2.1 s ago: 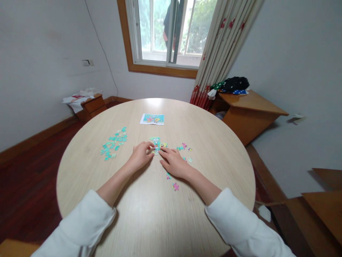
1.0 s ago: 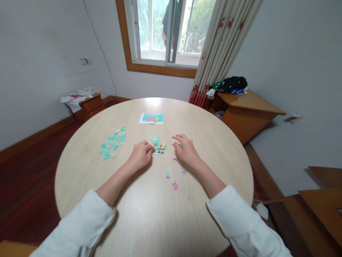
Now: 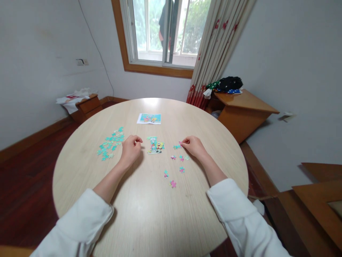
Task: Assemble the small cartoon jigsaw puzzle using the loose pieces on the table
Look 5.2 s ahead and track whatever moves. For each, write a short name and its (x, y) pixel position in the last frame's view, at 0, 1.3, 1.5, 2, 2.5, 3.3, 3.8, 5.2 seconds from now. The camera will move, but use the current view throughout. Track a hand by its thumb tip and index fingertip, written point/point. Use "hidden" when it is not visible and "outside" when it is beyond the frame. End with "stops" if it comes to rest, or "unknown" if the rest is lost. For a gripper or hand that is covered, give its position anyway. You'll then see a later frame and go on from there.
pink jigsaw piece: (181, 143) (180, 144) (180, 143) (180, 144) (181, 143) (181, 143) (186, 133) (185, 142)
right hand: (181, 144)/(182, 145) (183, 144)/(181, 143) (183, 144)/(182, 144) (182, 144)/(182, 144) (182, 144)/(180, 143) (181, 143)/(180, 145) (186, 130)/(185, 130) (184, 143)/(187, 142)

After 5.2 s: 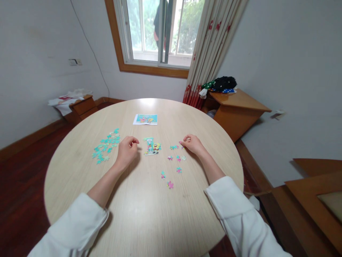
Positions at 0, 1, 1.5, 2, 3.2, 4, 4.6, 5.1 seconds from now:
yellow and white jigsaw piece: (181, 146) (181, 146) (183, 148) (183, 148) (177, 135) (161, 143) (165, 143) (168, 145)
right hand: (181, 143)/(184, 142) (180, 143)/(184, 144) (182, 147)/(185, 146) (183, 151)/(184, 149) (175, 135)/(175, 133) (175, 138)/(173, 137) (168, 145)/(164, 146) (169, 145)/(169, 146)

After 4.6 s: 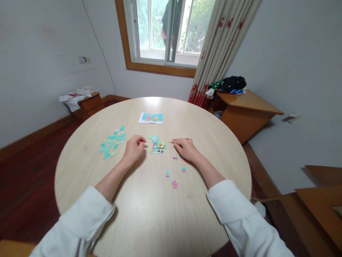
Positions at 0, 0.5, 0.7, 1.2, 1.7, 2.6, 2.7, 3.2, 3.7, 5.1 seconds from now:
yellow and white jigsaw piece: (171, 142) (173, 144) (174, 144) (174, 145) (174, 137) (159, 145) (158, 145) (151, 141) (147, 140) (147, 141)
left hand: (141, 144)/(145, 144) (141, 144)/(145, 144) (141, 144)/(145, 144) (141, 144)/(146, 145) (146, 143)/(149, 141) (158, 147)/(159, 142) (158, 146)/(159, 141) (152, 143)/(152, 138) (148, 137)/(146, 137) (149, 139)/(146, 139)
right hand: (174, 145)/(169, 145) (175, 144)/(174, 145) (175, 144)/(176, 145) (175, 145)/(175, 144) (174, 139)/(174, 139) (159, 145)/(159, 145) (159, 146)/(159, 144) (159, 146)/(158, 144) (161, 145)/(160, 145) (162, 146)/(160, 144)

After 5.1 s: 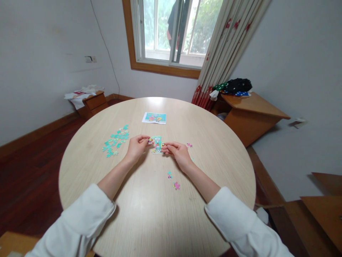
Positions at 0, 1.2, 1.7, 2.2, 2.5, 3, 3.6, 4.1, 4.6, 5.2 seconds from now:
yellow and white jigsaw piece: (150, 141) (150, 141) (150, 141) (150, 144) (151, 147) (151, 150) stops
left hand: (153, 139)/(150, 139) (150, 140)/(151, 139) (152, 139)/(150, 138) (151, 141)/(151, 141) (151, 145)/(153, 144) (151, 147)/(152, 147) (150, 150)/(151, 150) stops
right hand: (165, 147)/(164, 145) (165, 146)/(164, 146) (164, 147)/(163, 146) (164, 147)/(163, 146) (164, 147)/(163, 146) (165, 147)/(164, 146) (165, 147)/(164, 146) (165, 150)/(160, 149) (162, 156)/(157, 155) (163, 157)/(157, 155)

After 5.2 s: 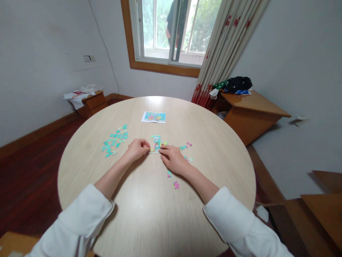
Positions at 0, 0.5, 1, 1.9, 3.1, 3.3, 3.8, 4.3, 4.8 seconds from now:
left hand: (150, 149)/(149, 149) (151, 150)/(150, 149) (151, 150)/(150, 150) (150, 149)/(149, 150) (137, 137)/(133, 141) stops
right hand: (162, 156)/(156, 154) (161, 156)/(156, 155) (161, 156)/(156, 155) (161, 155)/(155, 153) (181, 141)/(176, 139) (194, 136)/(189, 136) (192, 144)/(191, 144) (190, 146)/(190, 146) (190, 146)/(191, 146)

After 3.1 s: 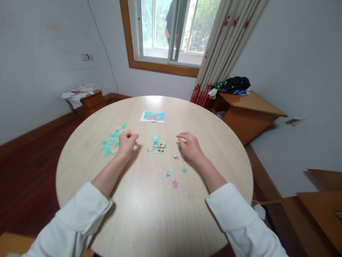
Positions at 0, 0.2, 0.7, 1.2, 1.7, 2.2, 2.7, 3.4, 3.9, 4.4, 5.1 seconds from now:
pink jigsaw piece: (188, 143) (188, 143) (188, 143) (188, 143) (187, 143) (187, 143) (187, 143) (187, 144) (186, 141) (168, 143) (162, 146)
left hand: (136, 136)/(131, 140) (134, 135)/(131, 138) (132, 134)/(129, 137) (134, 135)/(129, 138) (134, 135)/(129, 138) (134, 136)/(131, 137) (135, 136)/(131, 138) (135, 136)/(131, 138) (135, 137)/(132, 139) (151, 141)/(151, 139) (159, 148)/(161, 144)
right hand: (179, 140)/(174, 138) (193, 135)/(188, 135) (190, 143)/(190, 143) (189, 145)/(189, 145) (189, 145)/(189, 145) (189, 145)/(189, 145) (189, 145)/(190, 144) (188, 146)/(189, 145) (186, 142)/(185, 143) (167, 144)/(168, 144) (161, 148)/(160, 144)

